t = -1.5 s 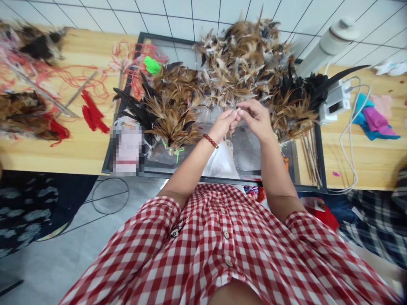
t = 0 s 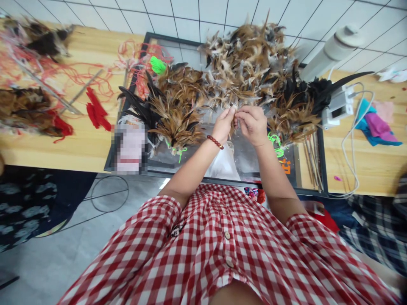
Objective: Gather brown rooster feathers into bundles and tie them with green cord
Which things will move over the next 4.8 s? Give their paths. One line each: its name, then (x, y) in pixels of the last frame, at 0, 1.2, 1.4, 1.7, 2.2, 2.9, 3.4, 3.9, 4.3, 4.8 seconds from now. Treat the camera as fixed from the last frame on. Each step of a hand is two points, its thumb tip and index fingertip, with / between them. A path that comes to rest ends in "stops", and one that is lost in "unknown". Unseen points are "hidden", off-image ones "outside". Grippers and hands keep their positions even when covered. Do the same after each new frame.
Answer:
brown feather bundle: (233, 119) (239, 124) (237, 125) (237, 127) (233, 126) (218, 112) (218, 112) (234, 118) (233, 119) (231, 119)
long black feather: hidden hidden hidden hidden hidden (251, 117) (251, 117) (251, 114) (252, 111) (261, 113)
left hand: (238, 101)/(236, 115) (250, 108)/(243, 121) (244, 104)/(245, 121) (251, 114)/(244, 124) (233, 112)/(233, 115) (216, 99)/(220, 104) (216, 99)/(220, 105) (242, 108)/(238, 116) (242, 109)/(238, 116) (238, 106)/(236, 113)
right hand: (235, 117)/(232, 116) (243, 116)/(240, 116) (245, 109)/(245, 116) (243, 113)/(245, 117) (252, 104)/(250, 101) (261, 114)/(256, 114) (262, 122)/(261, 122) (250, 118)/(242, 119) (256, 111)/(256, 109) (252, 116)/(260, 118)

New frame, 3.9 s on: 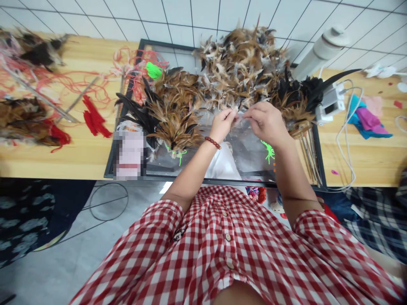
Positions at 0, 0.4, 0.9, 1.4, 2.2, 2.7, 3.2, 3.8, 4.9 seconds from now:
brown feather bundle: (231, 119) (230, 120) (228, 120) (233, 129) (233, 131) (235, 132) (222, 121) (218, 122) (221, 121)
long black feather: (248, 114) (248, 112) (257, 113) (238, 134) (240, 142) (237, 139) (227, 122) (224, 125) (228, 128)
left hand: (239, 108)/(236, 117) (239, 110)/(236, 117) (235, 107)/(233, 114) (238, 114)/(239, 115) (238, 119)/(240, 121) (242, 116)/(243, 119) (216, 109)/(220, 108) (210, 105)/(213, 109) (215, 102)/(219, 106)
right hand: (248, 118)/(239, 119) (252, 111)/(252, 109) (249, 116)/(257, 118) (241, 127)/(238, 129) (239, 112)/(235, 120) (230, 110)/(238, 118) (228, 122)/(232, 120) (236, 113)/(235, 111) (247, 82)/(253, 84)

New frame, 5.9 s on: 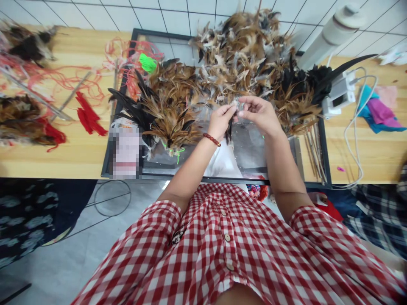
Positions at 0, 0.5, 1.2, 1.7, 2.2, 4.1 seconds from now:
brown feather bundle: (231, 121) (240, 130) (228, 123) (227, 122) (231, 120) (244, 125)
green cord piece: hidden hidden hidden (277, 133) (278, 119) (254, 129)
left hand: (241, 103)/(237, 111) (253, 119)/(248, 125) (228, 104)/(231, 107) (235, 99)/(233, 107) (243, 102)/(237, 112) (248, 122)/(246, 131)
right hand: (235, 115)/(239, 103) (241, 111)/(246, 115) (268, 135)/(268, 135) (279, 131)/(282, 135) (282, 132)/(279, 131) (262, 125)/(260, 129)

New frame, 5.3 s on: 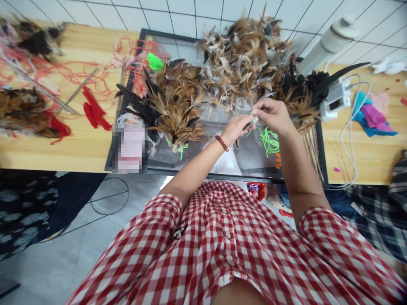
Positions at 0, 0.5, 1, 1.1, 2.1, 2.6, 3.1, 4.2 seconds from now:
brown feather bundle: (249, 125) (235, 117) (233, 123) (233, 123) (246, 123) (244, 121) (244, 119) (245, 115)
green cord piece: (255, 120) (239, 110) (236, 109) (236, 109) (252, 124) (246, 116) (239, 115) (246, 112)
left hand: (253, 114)/(252, 126) (241, 102)/(239, 116) unknown
right hand: (252, 111)/(251, 114) (242, 113)/(243, 115) (240, 113)/(239, 119) (239, 114)/(240, 120) (248, 113)/(243, 116) (248, 114)/(247, 118) (244, 122)/(249, 119) (259, 103)/(251, 114)

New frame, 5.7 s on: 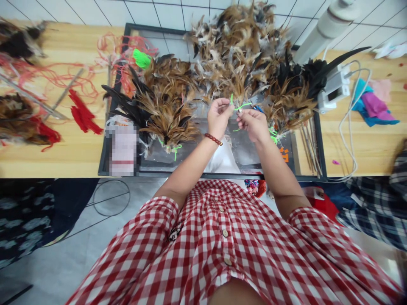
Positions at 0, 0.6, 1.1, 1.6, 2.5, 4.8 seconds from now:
brown feather bundle: (238, 95) (228, 95) (198, 108) (159, 125) stops
green cord piece: (238, 108) (239, 104) (197, 128) (158, 150) stops
left hand: (234, 106)/(229, 104) (241, 104)/(231, 114) unknown
right hand: (234, 110)/(239, 116) (239, 109)/(240, 115) (236, 109)/(238, 116) (244, 104)/(243, 111) (202, 107)/(199, 103) (246, 76)/(250, 68)

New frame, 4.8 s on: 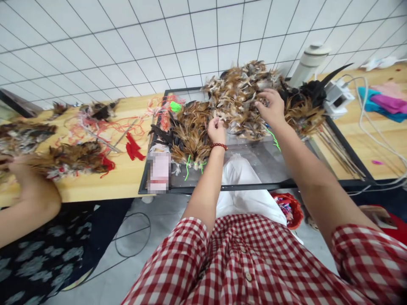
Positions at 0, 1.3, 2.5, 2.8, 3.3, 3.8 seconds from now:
small brown feather bunch: (218, 122) (232, 125) (227, 125) (229, 126) (241, 128) (244, 128)
left hand: (219, 120)/(220, 117) (231, 123)/(235, 120) (228, 121)/(229, 123) (230, 120)/(229, 124) (241, 125)/(241, 128) (248, 124)/(246, 125)
right hand: (254, 101)/(255, 96) (261, 105)/(256, 107) (258, 105)/(275, 103) (247, 116)/(257, 119) (241, 122)/(240, 122) (242, 121)/(245, 124)

